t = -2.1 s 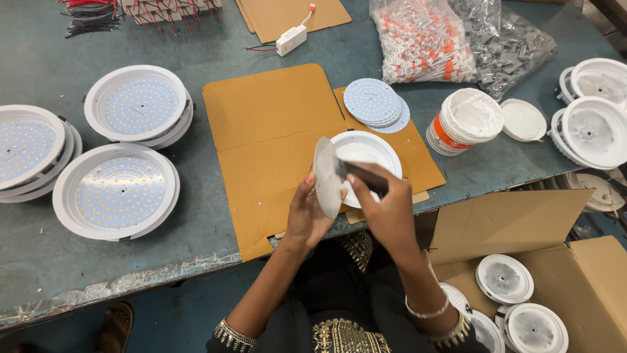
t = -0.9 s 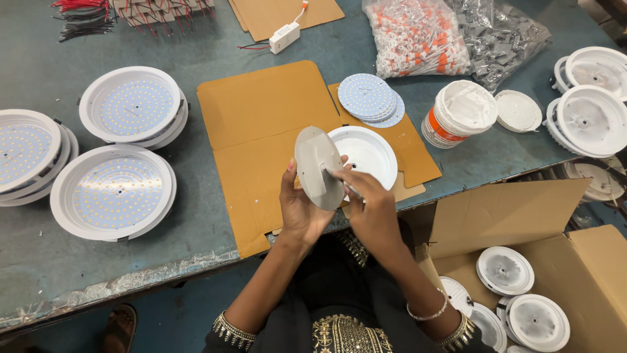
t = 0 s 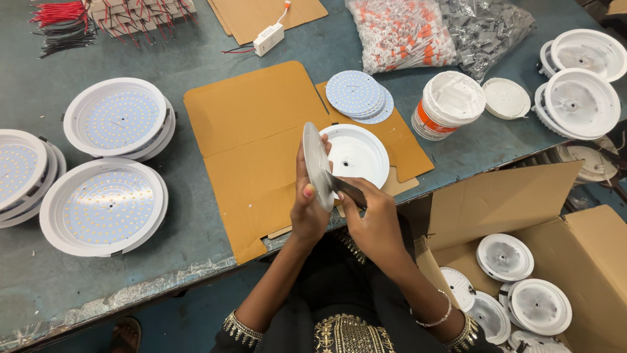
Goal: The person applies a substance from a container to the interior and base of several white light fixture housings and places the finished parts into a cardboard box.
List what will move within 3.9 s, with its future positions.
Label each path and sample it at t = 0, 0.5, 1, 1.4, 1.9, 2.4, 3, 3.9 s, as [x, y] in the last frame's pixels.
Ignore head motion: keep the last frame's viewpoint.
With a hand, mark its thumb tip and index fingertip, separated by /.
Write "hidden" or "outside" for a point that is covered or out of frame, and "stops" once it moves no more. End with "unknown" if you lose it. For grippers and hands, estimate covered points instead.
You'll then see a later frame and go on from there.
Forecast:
metal scraper blade: [347, 189] [361, 194] [346, 155] [338, 166] [413, 139] [421, 141] [424, 143] [431, 127]
round LED board: [317, 167] [314, 164] [323, 175] [326, 173] [300, 150] [358, 162] [366, 167] [150, 154]
white round light housing: [353, 161] [353, 161] [353, 161] [353, 161] [353, 161] [353, 161] [353, 161] [148, 152]
left hand: [310, 190]/[308, 137] [320, 199]/[300, 131] [324, 210]/[313, 143] [326, 204]/[319, 144] [261, 153]/[301, 129] [376, 180]/[368, 150] [350, 169]/[325, 150] [146, 203]/[136, 195]
right hand: [342, 194]/[339, 180] [352, 195]/[353, 190] [334, 161]/[342, 161] [333, 173]/[333, 163] [413, 142]/[410, 141] [422, 145]/[416, 146] [425, 147]/[418, 144] [432, 131]/[430, 122]

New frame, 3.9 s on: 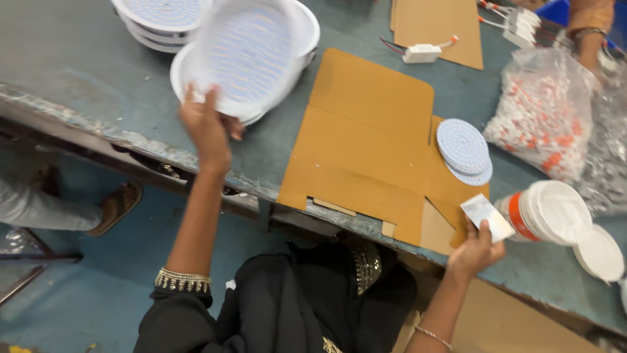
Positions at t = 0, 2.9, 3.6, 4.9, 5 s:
metal scraper blade: [487, 218] hidden [326, 152] [426, 192] [416, 195]
round LED board: [249, 54] hidden hidden [193, 80] [193, 80]
white round light housing: [247, 54] hidden hidden [196, 78] [196, 78]
white round light housing: hidden outside [441, 342] [374, 182] [374, 182]
left hand: [215, 90]/[212, 79] [267, 155]/[272, 160] [320, 164]/[323, 169] [368, 118]/[361, 135] [370, 127]/[362, 146]
right hand: [486, 222]/[490, 213] outside outside [420, 197]/[418, 194] [411, 199]/[413, 196]

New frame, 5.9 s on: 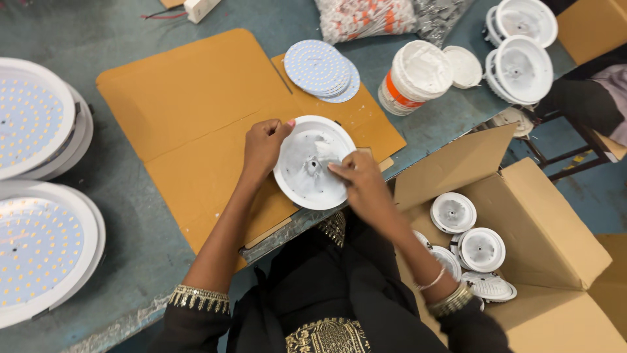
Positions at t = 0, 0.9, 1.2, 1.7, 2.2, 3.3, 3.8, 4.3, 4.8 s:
metal scraper blade: [343, 163] [410, 68] [429, 67] [424, 71] [421, 67] [418, 95] [329, 152] [351, 150] [343, 131]
left hand: [291, 122]/[275, 145] [282, 122]/[264, 146] [283, 123]/[267, 148] [283, 122]/[266, 147] [285, 122]/[270, 147] [290, 119]/[280, 144] [293, 115]/[278, 140] [298, 118]/[285, 143] [308, 121]/[293, 143]
right hand: [343, 180]/[329, 168] [409, 74]/[410, 60] [428, 65]/[428, 54] [419, 70]/[414, 60] [427, 65]/[424, 56] [429, 105]/[422, 83] [337, 172]/[325, 150] [360, 149]/[366, 154] [339, 128]/[342, 134]

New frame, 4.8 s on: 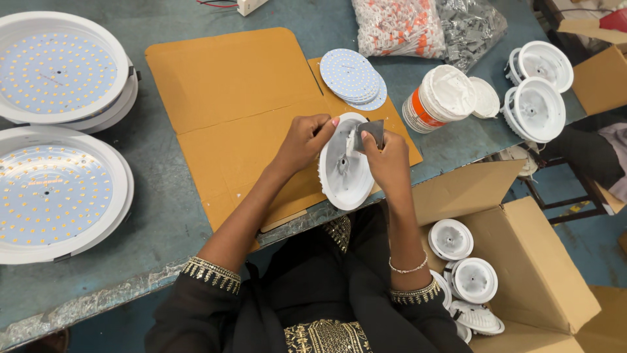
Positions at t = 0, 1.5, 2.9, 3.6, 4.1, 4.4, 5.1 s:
metal scraper blade: [366, 136] [356, 170] [364, 149] [363, 156] [376, 148] [340, 148] [368, 181]
right hand: [364, 132]/[365, 139] [370, 177]/[363, 164] [370, 157]/[364, 145] [364, 158]/[363, 145] [369, 150]/[374, 159] [342, 158]/[340, 146] [369, 189]/[365, 170]

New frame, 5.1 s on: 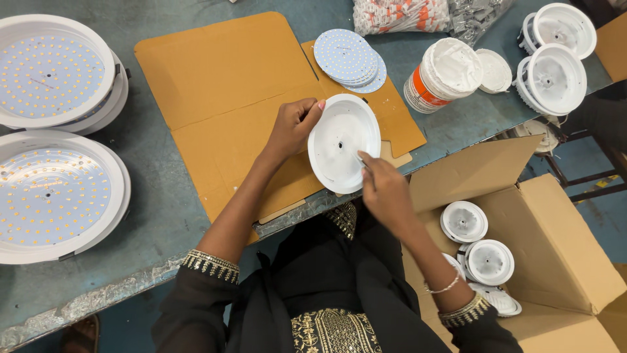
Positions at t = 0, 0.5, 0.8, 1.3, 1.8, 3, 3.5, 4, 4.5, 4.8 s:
metal scraper blade: [363, 163] [327, 148] [353, 186] [347, 130] [362, 144] [408, 141] [427, 132] [446, 72] stops
round LED board: [343, 54] [343, 54] [343, 54] [343, 54] [343, 54] [374, 69] [336, 80] [305, 90] [322, 102] [324, 105]
left hand: [323, 103]/[303, 124] [320, 104]/[302, 124] [318, 103]/[303, 124] [318, 105]/[303, 126] [319, 108]/[307, 128] [402, 84]/[366, 22] [318, 66]/[340, 51] [267, 93]/[307, 55] [285, 97]/[327, 66] [289, 100]/[330, 70]
right hand: [366, 171]/[361, 152] [341, 161]/[322, 141] [369, 188]/[345, 178] [355, 143]/[345, 127] [368, 149]/[363, 136] [409, 144]/[404, 136] [434, 136]/[431, 127] [448, 78]/[449, 68] [442, 76]/[443, 63] [443, 69]/[448, 56]

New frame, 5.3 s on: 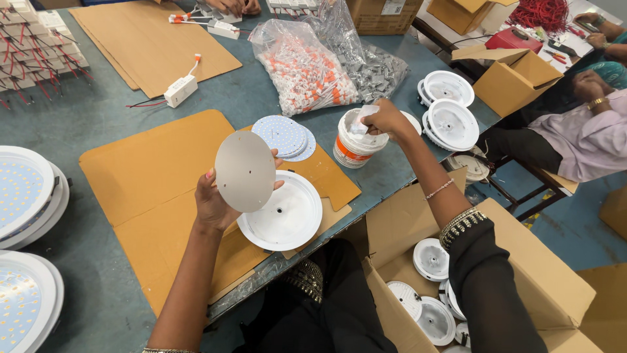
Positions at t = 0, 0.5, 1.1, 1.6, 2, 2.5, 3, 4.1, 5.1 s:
metal scraper blade: [364, 119] [363, 113] [376, 112] [292, 146] [250, 169] [289, 165] [275, 177] [281, 172] [291, 173]
round LED board: [245, 172] [239, 173] [241, 168] [255, 164] [253, 162] [256, 166] [257, 168] [258, 170] [248, 166]
left hand: [207, 172]/[253, 141] [202, 174]/[250, 140] [202, 160]/[251, 138] [220, 156]/[262, 141] [223, 161]/[263, 146] [233, 164]/[264, 149] [241, 170]/[275, 155] [244, 168]/[265, 150] [220, 158]/[260, 146]
right hand: [360, 119]/[364, 116] [360, 113]/[372, 101] [378, 110]/[378, 102] [303, 152]/[296, 137] [261, 191]/[247, 165] [288, 168]/[278, 154] [274, 177]/[264, 165] [273, 174]/[266, 158] [286, 173]/[278, 161]

